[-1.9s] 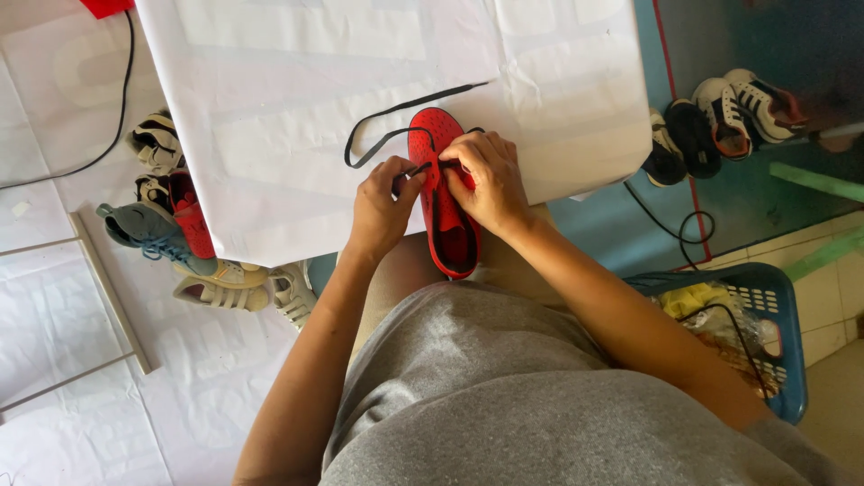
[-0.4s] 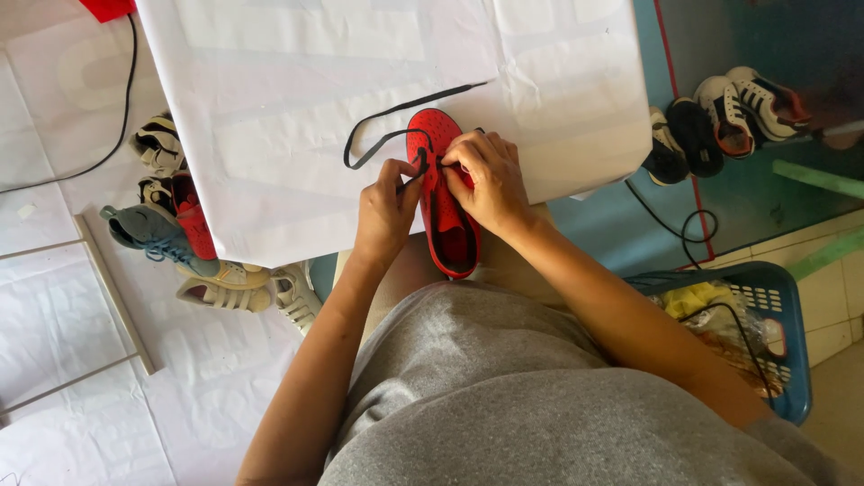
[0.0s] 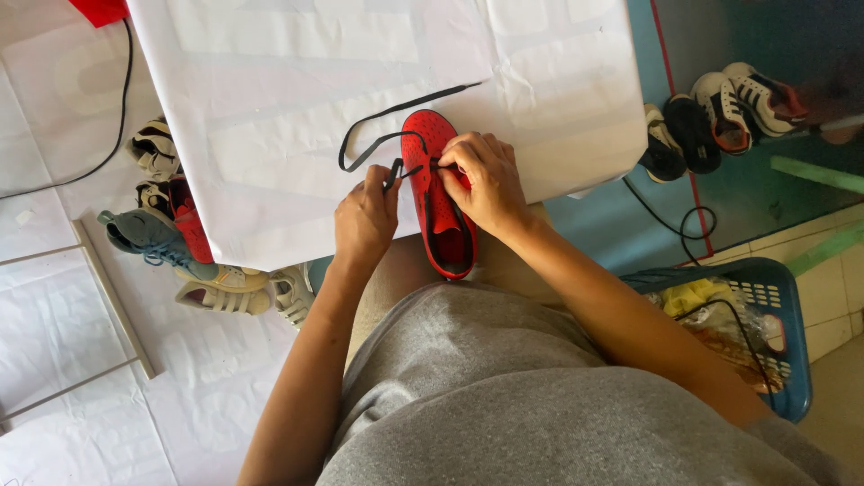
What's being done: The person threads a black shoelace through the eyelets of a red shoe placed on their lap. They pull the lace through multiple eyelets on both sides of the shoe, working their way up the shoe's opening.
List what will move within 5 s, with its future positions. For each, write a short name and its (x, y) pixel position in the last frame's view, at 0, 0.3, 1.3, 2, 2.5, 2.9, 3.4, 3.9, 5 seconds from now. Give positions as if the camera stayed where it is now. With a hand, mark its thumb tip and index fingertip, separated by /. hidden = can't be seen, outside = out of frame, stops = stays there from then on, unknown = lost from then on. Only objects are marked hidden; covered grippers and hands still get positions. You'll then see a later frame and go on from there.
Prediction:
red shoe: (439, 198) (440, 197) (440, 197) (441, 198) (440, 198) (439, 197) (440, 196) (439, 191) (441, 257)
black shoelace: (387, 136) (386, 138) (386, 138) (386, 138) (384, 138) (385, 137) (384, 136) (380, 137) (376, 220)
left hand: (399, 181)/(388, 183) (389, 176)/(381, 180) (380, 176)/(387, 186) (414, 181)/(407, 194) (395, 185)/(389, 202) (379, 185)/(377, 203) (373, 191)/(368, 190) (451, 186)/(413, 139) (437, 253)/(422, 224)
right hand: (439, 171)/(443, 166) (441, 172)/(443, 164) (440, 173)/(444, 154) (442, 174)/(443, 166) (441, 173)/(444, 166) (441, 172)/(443, 165) (442, 171)/(438, 153) (441, 167)/(444, 164) (434, 227)/(442, 228)

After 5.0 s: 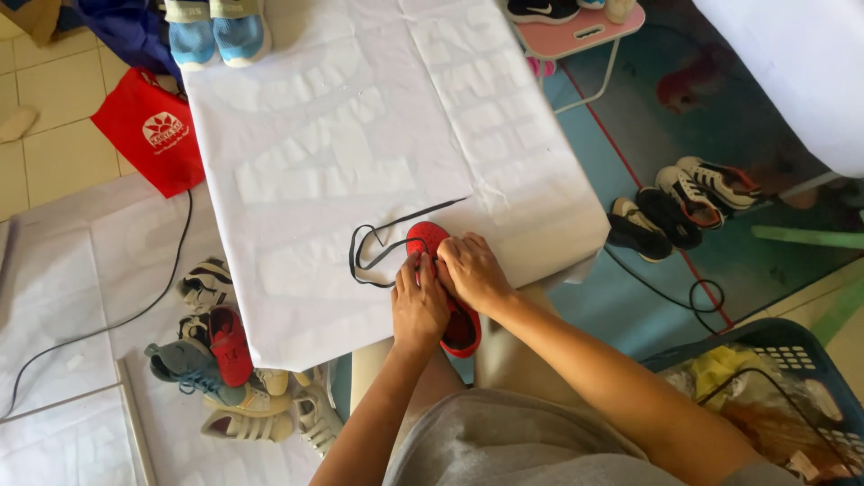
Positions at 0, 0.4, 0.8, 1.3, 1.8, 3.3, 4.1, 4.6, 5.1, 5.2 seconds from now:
red shoe: (443, 286) (442, 291) (446, 289) (447, 294) (450, 294) (455, 282) (457, 274) stops
black shoelace: (385, 251) (382, 258) (388, 256) (394, 250) (393, 247) (398, 233) (398, 222) (397, 229) stops
left hand: (439, 283)/(426, 256) (437, 287)/(427, 259) (440, 291)/(429, 262) (440, 292)/(434, 259) (443, 289)/(436, 257) (433, 256)/(429, 256) (394, 264)/(393, 264) (400, 270)/(405, 281) (398, 245)/(405, 262) (394, 244)/(400, 261)
right hand: (437, 258)/(444, 260) (435, 268)/(436, 258) (440, 268)/(443, 263) (444, 268)/(452, 267) (445, 268)/(450, 265) (455, 259)/(455, 251) (456, 251)/(457, 244) stops

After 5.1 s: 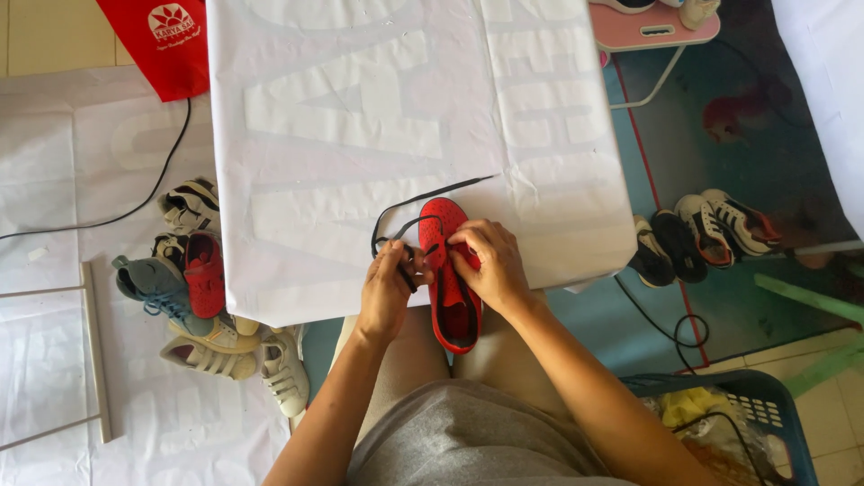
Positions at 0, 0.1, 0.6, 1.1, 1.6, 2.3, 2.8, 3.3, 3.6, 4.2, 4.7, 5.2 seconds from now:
left hand: (393, 243)/(399, 260) (390, 243)/(394, 260) (379, 247)/(383, 269) (431, 255)/(407, 249) (422, 261)/(414, 270) (417, 260)/(408, 280) (438, 238)/(430, 260) (405, 237)/(403, 259) (423, 251)/(415, 252) (454, 271)/(431, 234) stops

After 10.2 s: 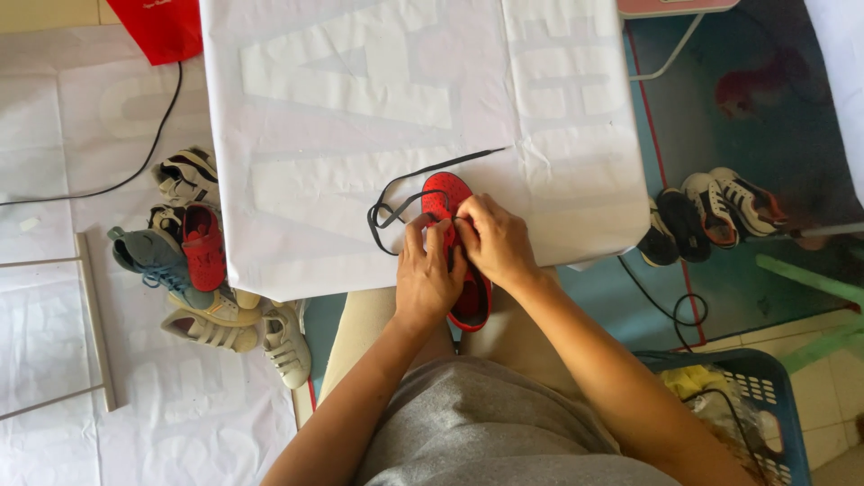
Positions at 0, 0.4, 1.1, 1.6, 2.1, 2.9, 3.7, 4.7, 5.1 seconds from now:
red shoe: (455, 247) (457, 247) (459, 248) (459, 249) (460, 249) (458, 250) (459, 213) (457, 249) (458, 250)
black shoelace: (398, 211) (399, 208) (404, 204) (405, 203) (405, 202) (404, 204) (393, 211) (417, 205) (416, 204)
right hand: (458, 224)/(462, 218) (460, 227)/(456, 210) (476, 214)/(478, 212) (460, 232)/(456, 221) (458, 241)/(459, 224) (461, 233)/(463, 229) (416, 242)/(408, 234) (454, 235)/(461, 225) (456, 231)/(461, 229)

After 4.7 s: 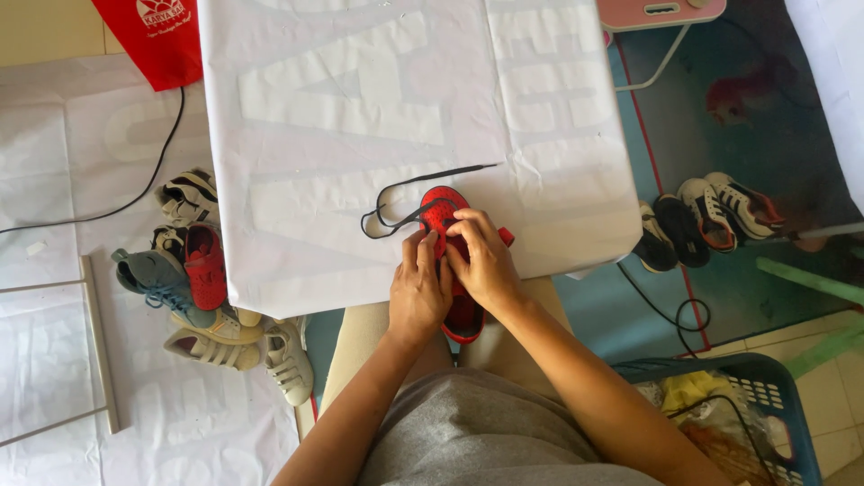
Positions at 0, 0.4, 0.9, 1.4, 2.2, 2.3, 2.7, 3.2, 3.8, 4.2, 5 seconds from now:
right hand: (447, 247)/(452, 237) (448, 243)/(452, 240) (454, 233)/(463, 235) (451, 236)/(457, 238) (452, 240)/(455, 234) (451, 240)/(454, 234) (471, 231)/(469, 235) (453, 242)/(454, 234) (466, 230)/(466, 232) (452, 239)/(455, 239) (458, 235)/(461, 239)

